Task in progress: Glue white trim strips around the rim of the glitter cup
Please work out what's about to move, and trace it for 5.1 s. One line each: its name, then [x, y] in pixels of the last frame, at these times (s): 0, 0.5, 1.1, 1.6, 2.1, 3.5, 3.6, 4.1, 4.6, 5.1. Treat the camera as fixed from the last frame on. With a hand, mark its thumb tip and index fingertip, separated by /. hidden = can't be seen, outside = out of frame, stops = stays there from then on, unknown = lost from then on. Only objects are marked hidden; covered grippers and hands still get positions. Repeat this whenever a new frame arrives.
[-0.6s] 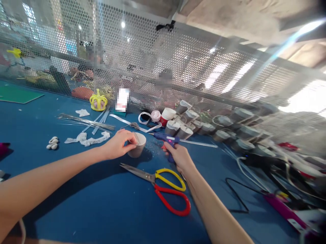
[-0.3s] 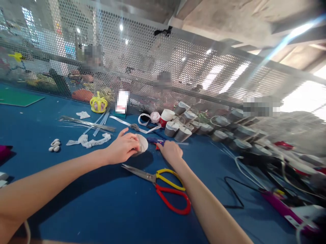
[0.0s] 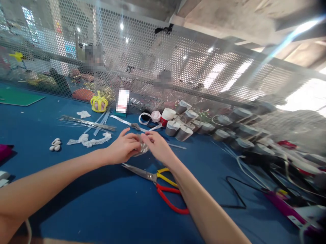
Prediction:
silver glitter cup: [141, 147] [141, 152] [143, 158] [143, 162] [144, 164] [140, 154] stops
thin white trim strip: hidden [145, 144] [146, 145] [147, 147] [145, 150] [149, 140] [146, 139] [148, 140] [141, 147] [125, 134]
left hand: [137, 150]/[137, 154] [139, 145]/[138, 146] [141, 148]/[140, 147] [142, 147]/[139, 147] [144, 155]/[144, 149] [140, 151]/[138, 153] [140, 151]/[138, 153] [138, 148]/[137, 150] stops
right hand: [142, 136]/[142, 145] [156, 140]/[155, 146] [157, 145]/[159, 152] [157, 147]/[159, 153] [152, 149]/[156, 153] [150, 124]/[152, 129] [147, 122]/[148, 126] [158, 133]/[161, 135] [148, 129]/[142, 138] [130, 112]/[132, 114]

